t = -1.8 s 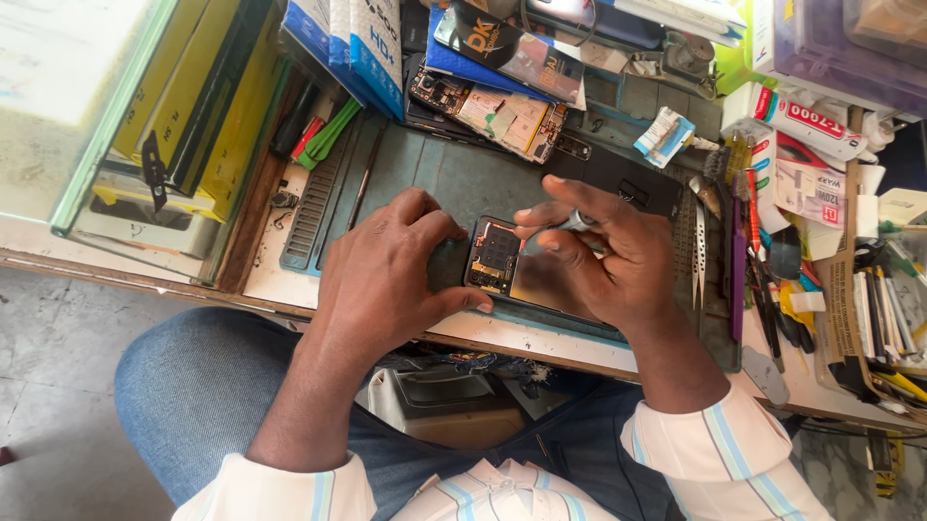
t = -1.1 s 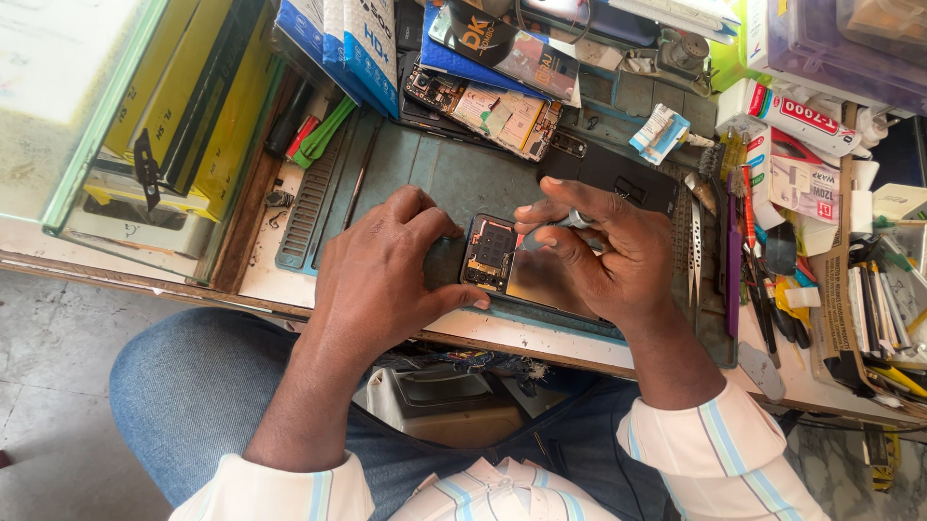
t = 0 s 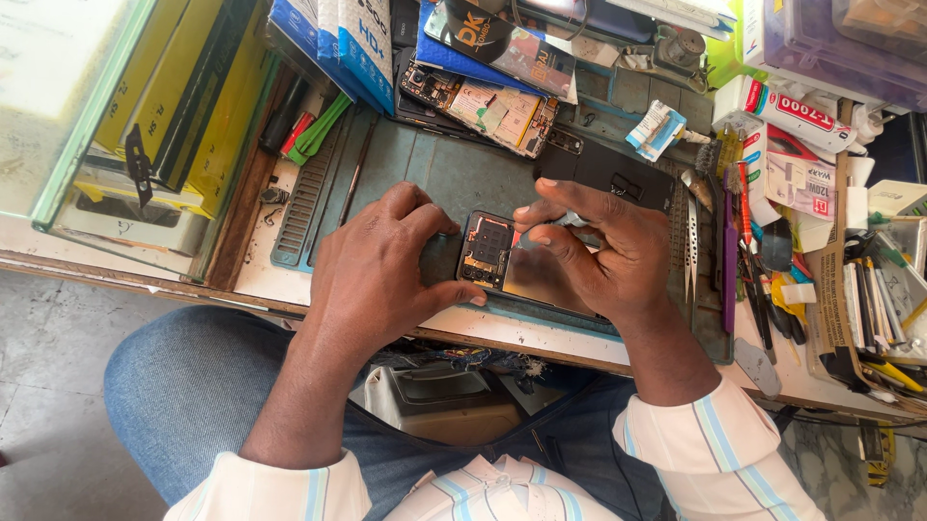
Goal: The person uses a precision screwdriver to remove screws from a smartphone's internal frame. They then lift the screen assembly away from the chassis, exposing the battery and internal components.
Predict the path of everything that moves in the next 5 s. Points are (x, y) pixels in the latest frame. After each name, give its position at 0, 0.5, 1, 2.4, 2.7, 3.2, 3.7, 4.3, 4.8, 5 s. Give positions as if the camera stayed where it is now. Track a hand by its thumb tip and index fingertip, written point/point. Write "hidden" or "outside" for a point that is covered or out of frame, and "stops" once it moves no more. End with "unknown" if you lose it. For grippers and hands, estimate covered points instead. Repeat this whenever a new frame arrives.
gray precision screwdriver: (561, 221) (540, 227) (548, 214) (535, 226) (547, 215) (643, 148) (680, 145) (545, 223) (525, 243) (527, 254)
opened smartphone with shiny battery: (533, 265) (531, 266) (531, 264) (531, 264) (531, 264) (538, 263) (541, 264) (530, 266) (524, 266) (514, 261)
right hand: (533, 235)/(545, 181) (522, 247)/(524, 179) (525, 225)/(536, 171) (516, 254)/(532, 189) (543, 232)/(582, 144) (626, 155)/(651, 111) (667, 137)/(685, 132) (525, 249)/(561, 166) (504, 274)/(521, 204) (505, 283)/(527, 221)

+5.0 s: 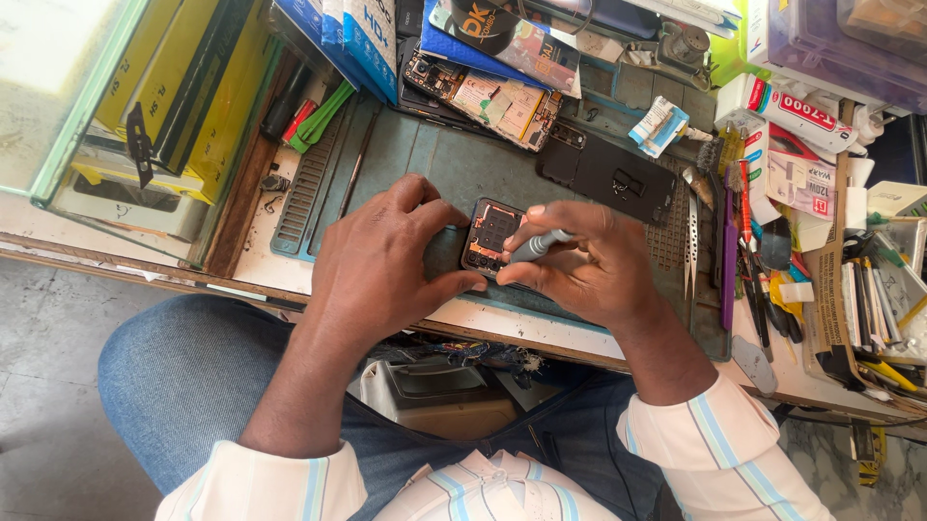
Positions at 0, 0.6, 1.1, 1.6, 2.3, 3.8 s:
gray precision screwdriver: (533, 247) (533, 238) (530, 241) (532, 243) (534, 242) (548, 221)
opened smartphone with shiny battery: (519, 255) (532, 255) stops
right hand: (510, 276)/(535, 213) (523, 261)/(522, 194) (539, 239)/(522, 200) (556, 233)/(523, 205) (555, 224)/(529, 202) (535, 244)/(565, 150)

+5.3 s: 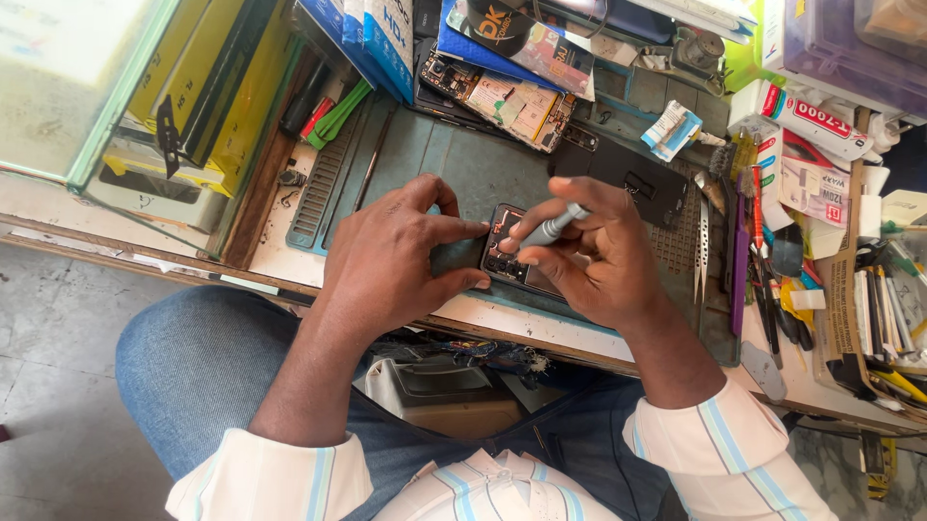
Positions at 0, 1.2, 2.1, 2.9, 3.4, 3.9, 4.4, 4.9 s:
gray precision screwdriver: (546, 232) (531, 254) (522, 236) (519, 247) (519, 243) (523, 242) (526, 234) (550, 220)
opened smartphone with shiny battery: (542, 263) (525, 252) (554, 259) (547, 259) (556, 258) (558, 261) (557, 262) (551, 263)
right hand: (528, 254)/(557, 180) (506, 279)/(520, 226) (511, 250)/(516, 205) (542, 233)/(511, 212) (530, 250)/(516, 204) (518, 260)/(526, 204) (520, 253)/(530, 171) (541, 239)/(571, 155)

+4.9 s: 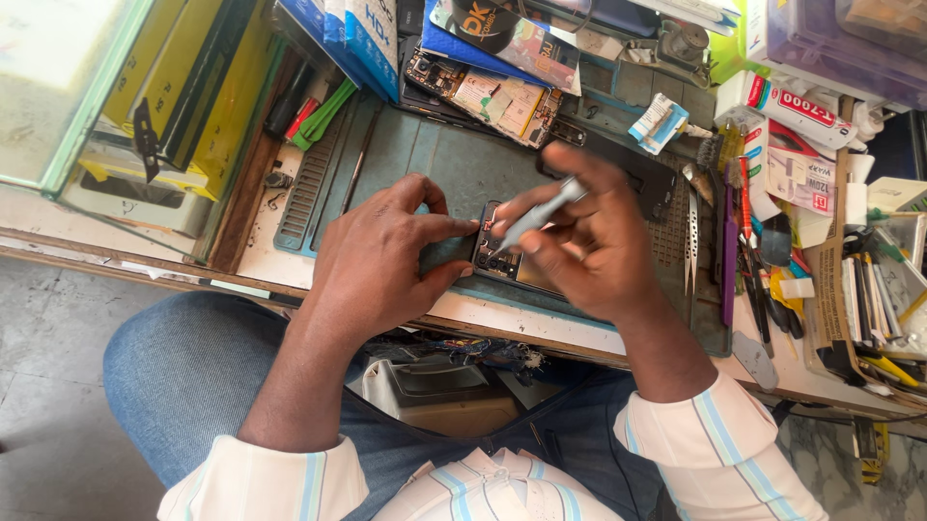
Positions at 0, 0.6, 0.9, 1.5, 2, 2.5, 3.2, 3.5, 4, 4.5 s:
gray precision screwdriver: (536, 217) (553, 205) (692, 137) (694, 142) (541, 200) (530, 210) (524, 213) stops
opened smartphone with shiny battery: (539, 260) (540, 261) (557, 261) (558, 259) (541, 264) (539, 265) (546, 260) (538, 262) stops
right hand: (528, 236)/(554, 151) (540, 230)/(583, 140) (676, 129)/(697, 122) (684, 130)/(701, 127) (517, 226)/(552, 147) (506, 235)/(532, 170) (506, 228)/(512, 175) (549, 218)/(512, 167) (555, 218)/(518, 163) (548, 209)/(520, 169)

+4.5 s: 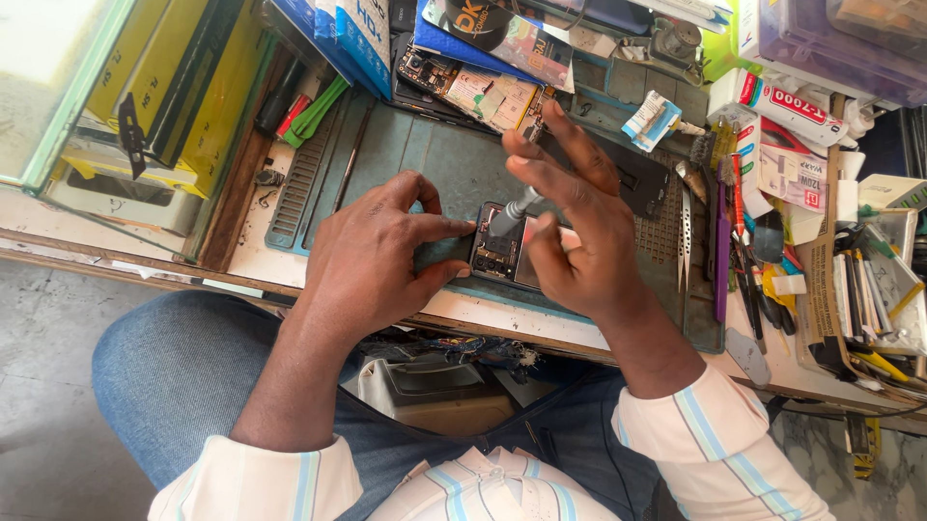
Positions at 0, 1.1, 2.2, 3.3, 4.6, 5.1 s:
gray precision screwdriver: (511, 213) (512, 206) (677, 132) (524, 188) (521, 176) (517, 179)
opened smartphone with shiny battery: (530, 256) (540, 255) (549, 255) (534, 260) stops
right hand: (539, 203)/(510, 163) (489, 234)/(516, 143) (653, 123)/(699, 113) (500, 205)/(529, 152) (498, 194)/(513, 129) (530, 194)/(525, 134)

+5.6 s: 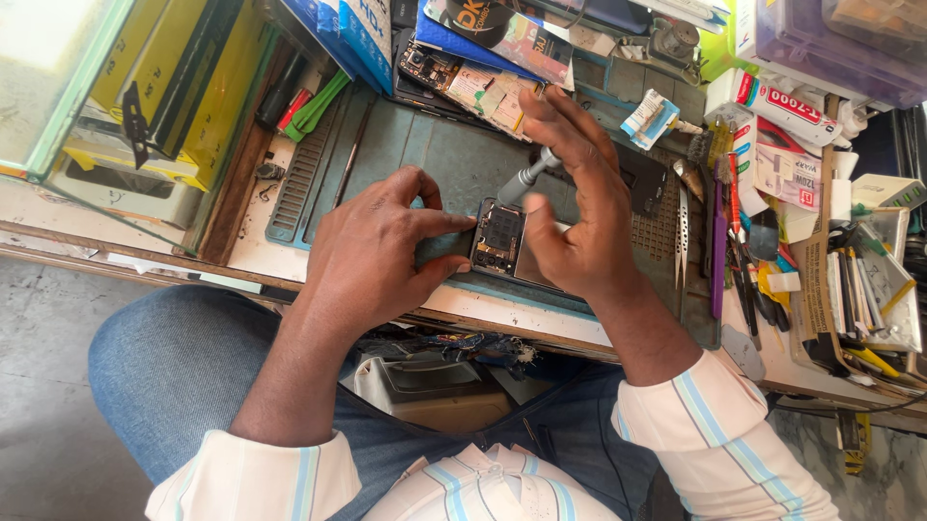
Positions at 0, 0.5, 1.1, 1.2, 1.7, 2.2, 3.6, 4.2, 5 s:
gray precision screwdriver: (523, 179) (524, 179) (525, 182) (521, 185) (521, 184) (581, 152) (555, 169) (538, 166) (526, 170)
opened smartphone with shiny battery: (533, 255) (533, 255) (532, 255) (532, 255) (541, 257) (549, 253) stops
right hand: (531, 190)/(529, 133) (521, 197)/(525, 143) (555, 193)/(520, 137) (527, 200)/(521, 150) (532, 193)/(527, 146) (561, 170)/(632, 92) (527, 186)/(564, 127) (509, 187)/(541, 121) (502, 198)/(520, 118)

